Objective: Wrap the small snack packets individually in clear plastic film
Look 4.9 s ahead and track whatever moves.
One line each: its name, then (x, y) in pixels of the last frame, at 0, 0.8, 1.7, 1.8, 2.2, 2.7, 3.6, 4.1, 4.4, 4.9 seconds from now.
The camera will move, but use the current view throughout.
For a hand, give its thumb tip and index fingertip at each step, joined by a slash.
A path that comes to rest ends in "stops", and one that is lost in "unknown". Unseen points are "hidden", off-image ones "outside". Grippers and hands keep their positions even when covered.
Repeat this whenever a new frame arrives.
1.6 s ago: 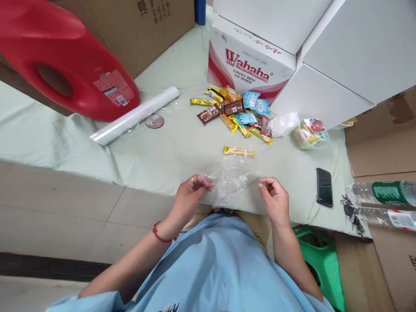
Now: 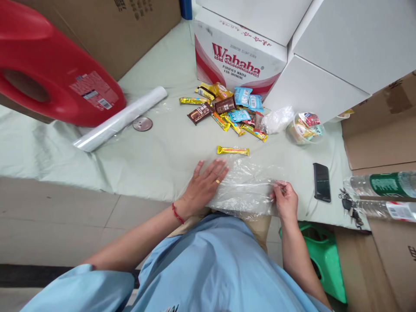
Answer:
clear plastic film sheet: (244, 186) (238, 184) (232, 177) (232, 177) (222, 177) (224, 180) (218, 184) (218, 184) (217, 183) (218, 179)
light blue snack packet: (255, 103) (255, 103) (255, 103) (255, 103) (255, 103) (251, 101) (222, 175) (227, 174) (221, 179) (220, 177)
left hand: (216, 182)/(230, 170) (218, 186)/(220, 174) (200, 177)/(207, 182) (198, 174)/(201, 179) (203, 173)/(205, 169) (201, 179)/(209, 167) (193, 183)/(207, 168) (193, 182)/(209, 168) (191, 183)/(205, 167) (184, 203)/(199, 192)
right hand: (275, 183)/(276, 183) (251, 190)/(244, 187) (213, 198)/(207, 183) (213, 197)/(208, 182) (223, 187)/(218, 179) (249, 109)/(250, 99) (225, 186)/(224, 174) (231, 181)/(228, 166) (226, 188)/(225, 169) (249, 212)/(241, 203)

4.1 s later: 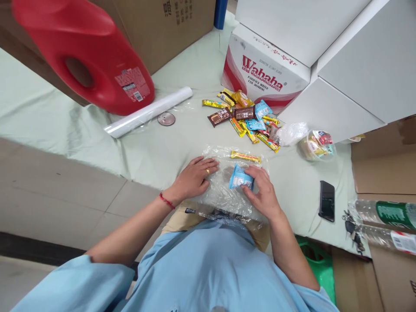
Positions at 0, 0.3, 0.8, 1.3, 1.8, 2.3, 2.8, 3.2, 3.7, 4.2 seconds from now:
clear plastic film sheet: (228, 186) (228, 186) (230, 181) (232, 173) (231, 175) (227, 176) (226, 179) (227, 182) (235, 182) (240, 183)
light blue snack packet: (241, 179) (233, 182) (232, 180) (232, 180) (232, 180) (233, 179) (233, 178) (232, 180) (230, 181) (233, 178)
left hand: (204, 181)/(221, 170) (203, 181)/(219, 168) (193, 200)/(209, 191) (199, 164)/(198, 167) (191, 194)/(198, 187) (235, 192)/(241, 182) (227, 195)/(237, 190) (189, 159)/(192, 161) (214, 177)/(213, 175) (230, 191)/(237, 179)
right hand: (243, 186)/(242, 171) (236, 192)/(238, 173) (254, 219)/(247, 209) (258, 172)/(257, 182) (254, 156)/(252, 149) (235, 152)/(235, 154) (238, 190)/(235, 194) (234, 194)/(221, 188) (235, 195)/(227, 183) (258, 185)/(260, 177)

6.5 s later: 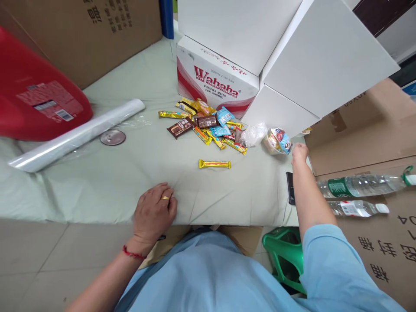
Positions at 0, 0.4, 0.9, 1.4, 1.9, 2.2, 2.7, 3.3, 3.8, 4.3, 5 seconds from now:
clear plastic film sheet: hidden hidden (251, 136) (241, 191) (217, 204) (218, 210) (217, 201) (229, 203) (225, 200) (229, 183) (240, 189)
left hand: (171, 195)/(174, 191) (172, 195)/(174, 192) (170, 196)/(174, 192) (177, 196)/(181, 195) (210, 207)/(206, 205) (204, 203)/(209, 206) (210, 209)/(208, 203) (223, 212)/(219, 207) (196, 192)/(189, 198) (171, 182)/(163, 196) (236, 210)/(229, 196)

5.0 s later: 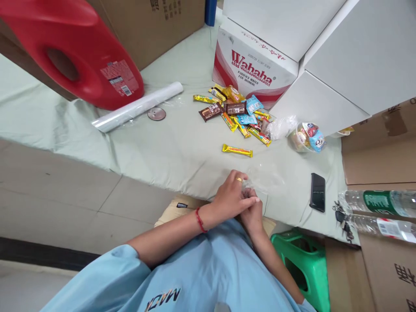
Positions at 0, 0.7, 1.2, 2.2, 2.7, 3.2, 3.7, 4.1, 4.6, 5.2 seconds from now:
clear plastic film sheet: (259, 178) (243, 176) (236, 175) (233, 186) (225, 179) (233, 180) (230, 179) (230, 178) (231, 179) (227, 180)
light blue snack packet: (254, 105) (254, 105) (254, 105) (254, 105) (254, 105) (254, 105) (254, 105) (254, 105) (256, 103) (235, 181)
left hand: (252, 196)/(247, 182) (219, 155)/(215, 159) (203, 151)/(197, 148) (219, 196)/(214, 193) (199, 181)/(206, 182) (214, 158)/(217, 150) (213, 164)/(216, 152) (211, 166)/(215, 150) stops
right hand: (239, 194)/(240, 198) (231, 200)/(231, 209) (226, 199)/(229, 203) (236, 179)/(231, 174) (236, 175)/(229, 171) (193, 210)/(187, 196) (241, 193)/(241, 179) (264, 134)/(260, 132) (259, 106)/(259, 99) (252, 178)/(245, 176)

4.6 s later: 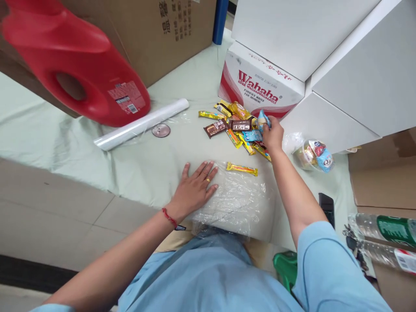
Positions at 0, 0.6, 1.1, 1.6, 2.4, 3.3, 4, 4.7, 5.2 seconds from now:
clear plastic film sheet: (235, 201) (230, 202) (230, 201) (233, 203) (230, 200) (234, 206) (229, 204) (229, 199) (228, 193)
light blue snack packet: (263, 120) (240, 204) (261, 196) (228, 197) stops
left hand: (215, 185)/(220, 169) (217, 188)/(219, 171) (215, 191)/(216, 171) (212, 192)/(214, 173) (193, 201)/(193, 204) (222, 210)/(231, 192) (191, 210)/(212, 199) (200, 189)/(198, 196) (166, 168)/(165, 162)
right hand: (265, 123)/(265, 117) (258, 202)/(250, 199) (262, 203)/(261, 190) (227, 205)/(226, 186) (265, 207)/(265, 200) (249, 235)/(247, 227) (259, 245)/(258, 234) (260, 219)/(258, 224) (264, 208)/(259, 202)

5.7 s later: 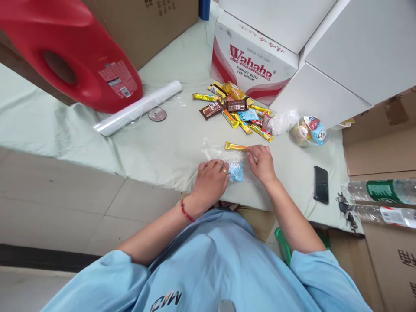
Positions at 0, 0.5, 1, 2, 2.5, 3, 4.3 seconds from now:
clear plastic film sheet: (233, 166) (232, 168) (218, 167) (237, 170) (235, 177) (225, 167) (296, 167)
light blue snack packet: (234, 172) (231, 171) (221, 173) (232, 166) (229, 167) (224, 166) (295, 167)
left hand: (229, 174)/(230, 166) (222, 174)/(224, 166) (199, 157)/(196, 152) (233, 178)/(240, 176) (229, 188)/(242, 176) (233, 195)/(239, 187) (201, 166)/(205, 165)
right hand: (249, 152)/(245, 150) (235, 147)/(233, 148) (228, 181)/(221, 180) (231, 190)/(223, 188) (247, 189)/(247, 188) (229, 156)/(228, 157) (308, 165)/(303, 159)

